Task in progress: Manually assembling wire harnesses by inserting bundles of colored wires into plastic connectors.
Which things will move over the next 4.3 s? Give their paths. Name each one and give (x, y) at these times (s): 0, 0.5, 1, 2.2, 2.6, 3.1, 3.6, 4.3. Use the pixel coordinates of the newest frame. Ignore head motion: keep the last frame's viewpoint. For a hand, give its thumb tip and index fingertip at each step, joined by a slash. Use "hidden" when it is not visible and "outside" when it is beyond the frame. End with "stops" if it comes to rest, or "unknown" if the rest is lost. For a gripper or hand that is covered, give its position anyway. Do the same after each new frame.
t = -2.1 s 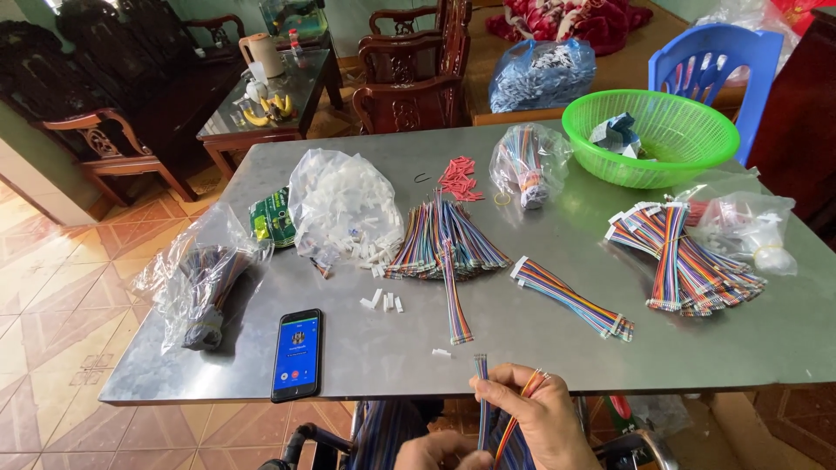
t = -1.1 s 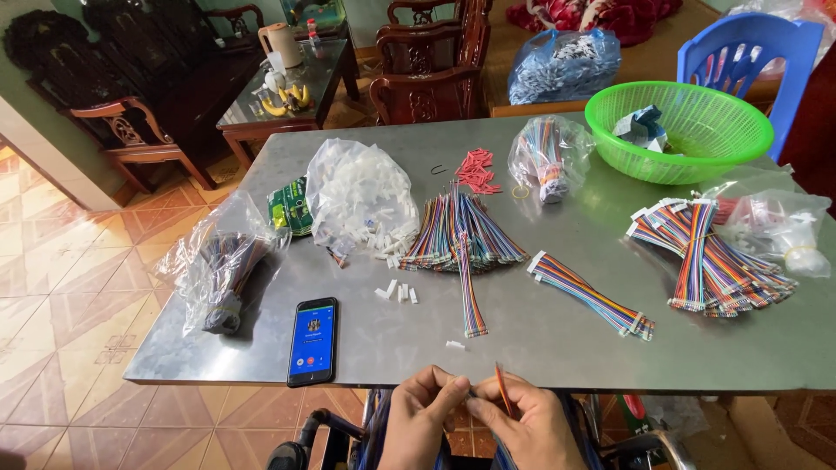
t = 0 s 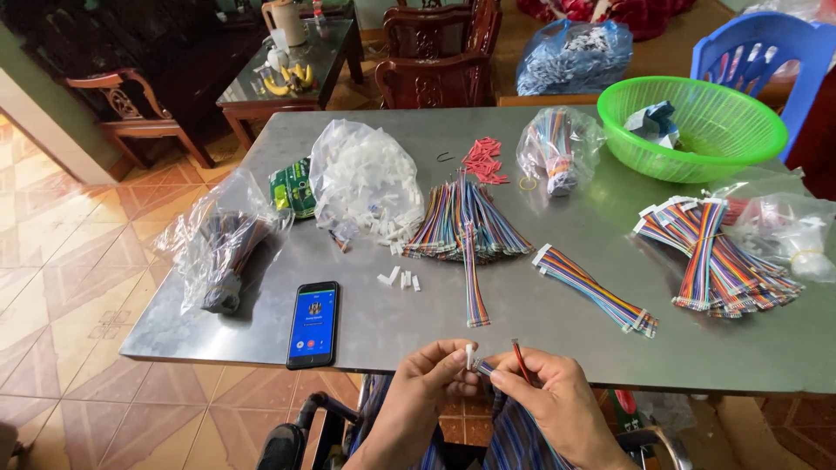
multicolored ribbon wire bundle: (525, 405) (529, 409) (529, 400) (523, 397) (496, 386) (509, 382) stops
white plastic connector: (469, 355) (477, 360) stops
left hand: (467, 351)/(475, 350) (472, 355)/(482, 349) (475, 358)/(484, 350) (474, 371)/(483, 355) stops
right hand: (493, 372)/(498, 391) (494, 376)/(508, 398) (497, 377)/(515, 401) (497, 378)/(523, 399) (491, 376)/(499, 392) stops

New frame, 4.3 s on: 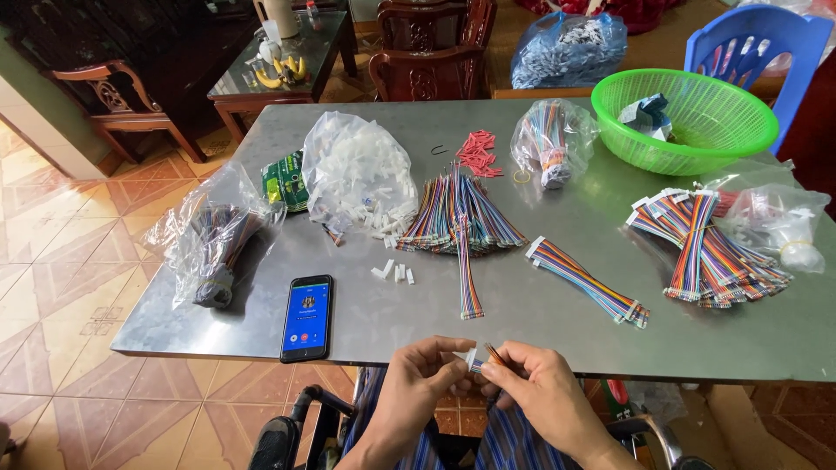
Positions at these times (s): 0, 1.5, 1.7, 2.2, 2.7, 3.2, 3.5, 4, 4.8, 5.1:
multicolored ribbon wire bundle: (499, 371) (494, 373) (497, 373) (511, 408) (501, 393) (498, 375) (511, 392) (485, 352) (495, 386) (492, 398)
white plastic connector: (470, 358) (475, 358) (473, 355) (474, 361) (474, 360) (480, 355) (500, 326) (475, 270) (489, 317) (463, 344)
left hand: (465, 362)/(476, 348) (472, 359)/(473, 376) (468, 351)/(467, 375) (469, 353)/(464, 380) (471, 352)/(467, 378) (475, 351)/(468, 376) (484, 352)/(492, 356) (496, 383)/(491, 401) (513, 436)/(503, 424) (485, 391)/(439, 324)
right hand: (483, 366)/(488, 387) (477, 371)/(482, 391) (478, 366)/(479, 385) (480, 367)/(477, 381) (477, 373)/(475, 387) (478, 371)/(482, 390) (498, 341)/(492, 346) (486, 378)/(477, 376) (509, 345)/(502, 349) (494, 360)/(490, 367)

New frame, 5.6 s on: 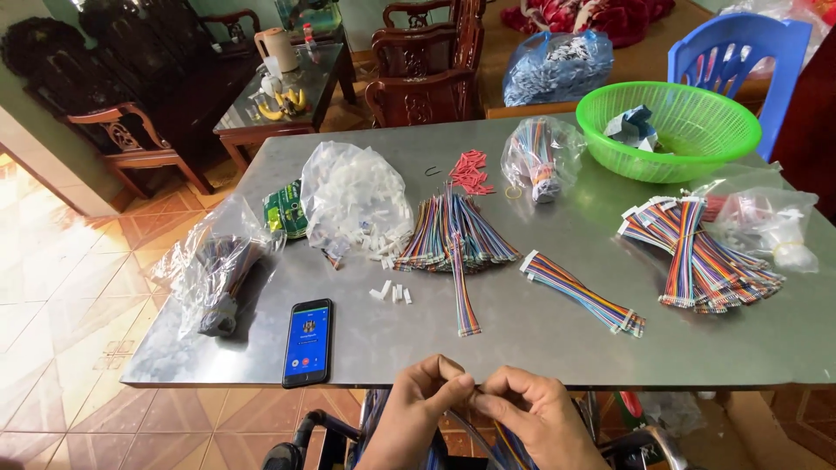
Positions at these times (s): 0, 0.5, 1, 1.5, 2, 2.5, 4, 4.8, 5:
multicolored ribbon wire bundle: (489, 441) (512, 429) (513, 433) (506, 433) (506, 435) (511, 438) (505, 431) (480, 424) (483, 423)
white plastic connector: (467, 371) (476, 380) (467, 382) (468, 380) (473, 381) (478, 381) (468, 380) (444, 393) (447, 391)
left hand: (474, 375)/(466, 389) (469, 382)/(477, 377) (462, 384)/(469, 375) (463, 379)/(472, 369) (466, 383)/(475, 374) (478, 390)/(480, 372) (467, 387)/(472, 371) (455, 376)/(444, 408) (457, 375)/(448, 406)
right hand: (476, 396)/(480, 411) (490, 379)/(483, 388) (494, 378)/(487, 388) (488, 389)/(486, 400) (488, 389)/(490, 403) (497, 391)/(503, 407) (482, 388)/(487, 404) (467, 402)/(482, 425) (467, 402)/(480, 423)

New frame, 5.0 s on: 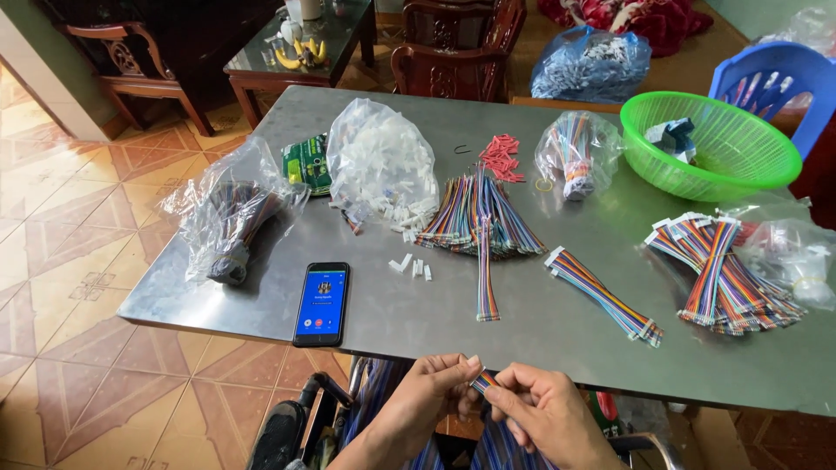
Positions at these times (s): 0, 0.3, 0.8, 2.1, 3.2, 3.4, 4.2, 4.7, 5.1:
multicolored ribbon wire bundle: (507, 410) (519, 420) (579, 315) (612, 300) stops
white plastic connector: (475, 373) (481, 379) (555, 257) (594, 249) stops
multicolored ribbon wire bundle: (485, 270) (485, 270) (485, 270) (489, 324) (520, 351) (521, 348) (527, 394) (517, 420) (515, 404)
left hand: (483, 358)/(471, 388) (487, 362)/(480, 386) (497, 311)/(465, 294) (487, 376)/(469, 341) (504, 387)/(482, 338) (506, 395)/(483, 334) (507, 424)/(503, 380) (504, 377)/(497, 380) (492, 360)/(480, 374)
right hand: (486, 387)/(497, 409) (491, 386)/(506, 419) (584, 331)/(587, 355) (486, 376)/(481, 373) (490, 382)/(485, 377) (493, 376)/(485, 377) (515, 357)/(526, 372) (491, 381)/(482, 396) (491, 383)/(486, 388)

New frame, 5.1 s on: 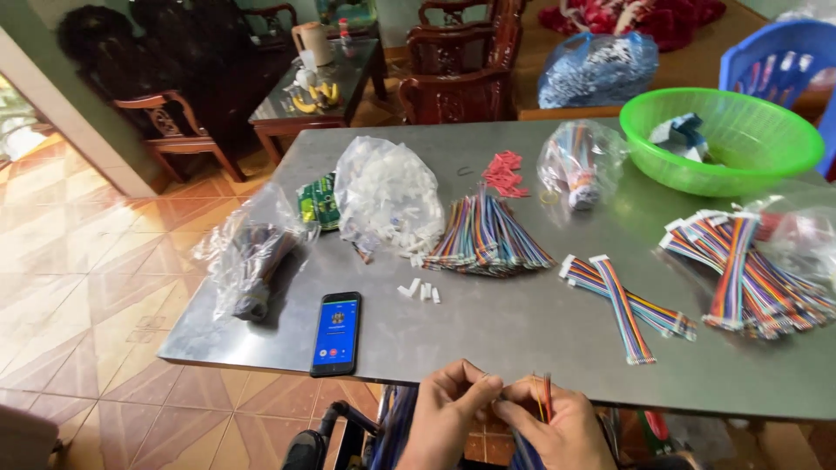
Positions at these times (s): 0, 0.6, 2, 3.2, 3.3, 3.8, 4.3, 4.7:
multicolored ribbon wire bundle: (528, 424) (552, 395) (551, 434) (562, 456) (563, 459) (539, 416) (524, 406) (514, 400)
white plastic connector: (404, 291) hidden (498, 390) (499, 393) (498, 393) (499, 392) (499, 388) (496, 383)
left hand: (498, 379)/(487, 394) (394, 305)/(403, 275) (494, 383)/(501, 376) (497, 401)/(502, 386) (497, 399)/(502, 386) (495, 397)/(502, 384) (495, 384)/(504, 394) (493, 382)/(495, 404)
right hand: (499, 403)/(495, 408) (522, 364)/(529, 380) (516, 408)/(539, 430) (513, 409)/(526, 430) (514, 407)/(525, 430) (510, 402)/(521, 427) (506, 403)/(528, 428) (500, 402)/(515, 425)

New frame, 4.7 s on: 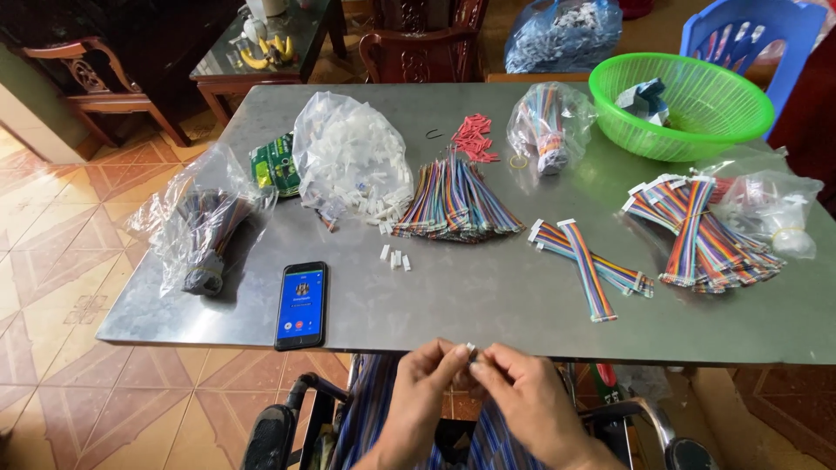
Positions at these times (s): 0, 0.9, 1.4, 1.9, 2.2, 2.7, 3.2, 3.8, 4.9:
multicolored ribbon wire bundle: (486, 363) (490, 366) (506, 395) (490, 400) (486, 406) (486, 414) stops
white plastic connector: (470, 347) (469, 348) (471, 349) (483, 340) (483, 348) (483, 358) (479, 363) stops
left hand: (466, 347)/(468, 368) (466, 347)/(460, 372) (465, 349)/(460, 370) (472, 342)/(477, 362) (472, 349)/(474, 366) (480, 358)/(474, 380) (482, 369)/(474, 386) (481, 372)/(471, 388) (483, 376)/(473, 386)
right hand: (472, 366)/(487, 386) (469, 366)/(485, 385) (470, 367)/(479, 387) (478, 363)/(484, 372) (471, 368)/(488, 378) (485, 352)/(479, 372) (482, 356)/(479, 378) stops

